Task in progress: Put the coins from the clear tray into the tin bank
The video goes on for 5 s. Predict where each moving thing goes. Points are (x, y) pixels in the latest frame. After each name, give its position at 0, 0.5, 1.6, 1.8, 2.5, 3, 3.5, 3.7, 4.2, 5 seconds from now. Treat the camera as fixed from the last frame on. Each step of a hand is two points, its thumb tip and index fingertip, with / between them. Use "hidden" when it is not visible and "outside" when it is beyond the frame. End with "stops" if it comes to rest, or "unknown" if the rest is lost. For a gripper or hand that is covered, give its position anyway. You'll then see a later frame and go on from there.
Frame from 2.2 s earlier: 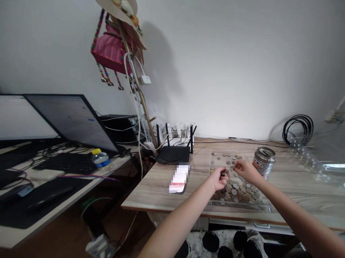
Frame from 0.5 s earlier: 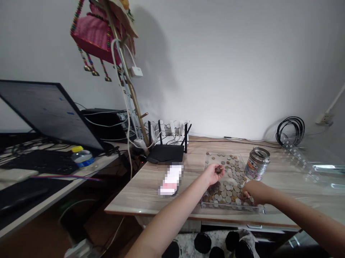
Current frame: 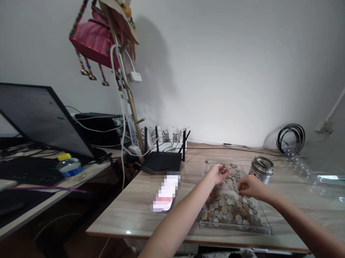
handful of coins: (224, 171) (221, 173) (221, 176) stops
left hand: (223, 166)/(224, 166) (222, 170)/(224, 169) (222, 173)/(225, 172) (223, 174)/(225, 172) (224, 172)/(227, 174) (229, 171)/(230, 176) (226, 174)/(228, 175) (227, 172)/(227, 173) (226, 167)/(228, 172) (228, 167)/(227, 172)
right hand: (241, 194)/(240, 194) (264, 159)/(266, 159) (266, 161)/(267, 160) (264, 160)/(265, 159) (253, 160)/(253, 157) (256, 159)/(256, 155) (256, 159)/(256, 157) (264, 161)/(265, 159) (229, 169)/(226, 166) (232, 169)/(229, 166)

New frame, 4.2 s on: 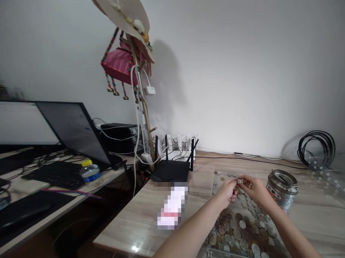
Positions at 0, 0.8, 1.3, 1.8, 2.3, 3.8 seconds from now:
left hand: (238, 181)/(241, 186) (240, 181)/(239, 186) (237, 190)/(238, 185) (241, 183)/(241, 187) (233, 180)/(239, 185) (234, 182)/(237, 181)
right hand: (242, 183)/(238, 179) (245, 184)/(241, 180) (284, 173)/(283, 172) (251, 181)/(248, 178) (277, 174)/(277, 173) (284, 173)/(284, 169)

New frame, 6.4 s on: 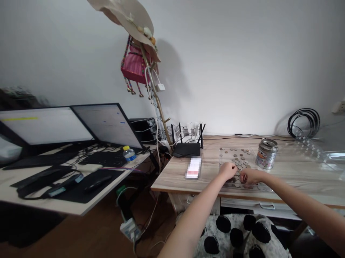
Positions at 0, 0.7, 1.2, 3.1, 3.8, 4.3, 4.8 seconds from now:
handful of coins: hidden (227, 167) (218, 168) (227, 150) (232, 156) stops
left hand: (236, 168)/(235, 172) (225, 161)/(230, 162) (217, 163)/(219, 160) (227, 147)/(228, 145) (235, 150)/(236, 154) (234, 148)/(235, 151) (234, 152)/(236, 153)
right hand: (248, 187)/(243, 182) (233, 166)/(232, 166) (232, 185)/(228, 177) (232, 150)/(230, 150) (267, 142)/(269, 143) (233, 150)/(232, 151) (265, 139)/(267, 139)

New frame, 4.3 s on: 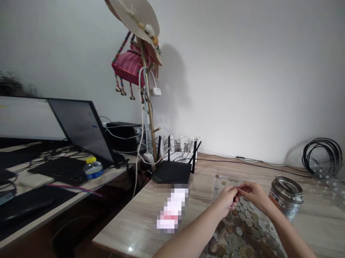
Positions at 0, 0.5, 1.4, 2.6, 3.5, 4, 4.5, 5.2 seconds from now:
right hand: (239, 191)/(236, 191) (288, 181)/(289, 180) (291, 184)/(291, 182) (253, 183)/(251, 185) (254, 187)/(250, 184) (290, 183)/(290, 183) (290, 182)/(291, 181) (257, 187)/(253, 186)

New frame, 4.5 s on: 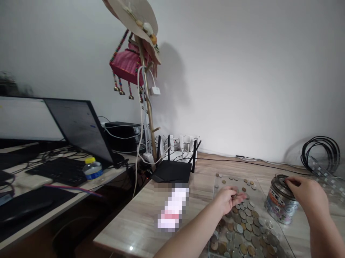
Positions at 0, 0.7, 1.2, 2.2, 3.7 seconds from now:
left hand: (236, 193)/(238, 188) (243, 193)/(248, 190) (239, 190)/(243, 191) (233, 182)/(243, 189) (240, 210)/(233, 192)
right hand: (288, 180)/(289, 179) (257, 185)/(252, 184) (285, 175)/(286, 171) (289, 182)/(288, 182) (251, 182)/(246, 177)

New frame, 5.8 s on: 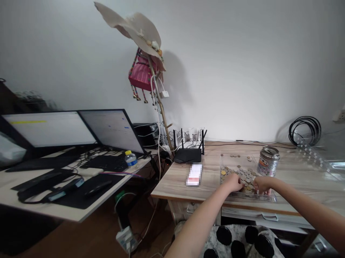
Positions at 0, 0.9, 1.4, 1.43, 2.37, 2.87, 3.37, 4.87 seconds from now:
handful of coins: hidden (230, 172) (229, 167) (229, 165) (229, 161) (226, 161) (226, 161) (229, 162)
left hand: (245, 186)/(241, 186) (231, 166)/(231, 168) (228, 163)/(229, 163) (228, 162)/(229, 162) (229, 158)/(230, 156) (226, 157)/(227, 157) (227, 160)/(227, 157) (230, 160)/(233, 160)

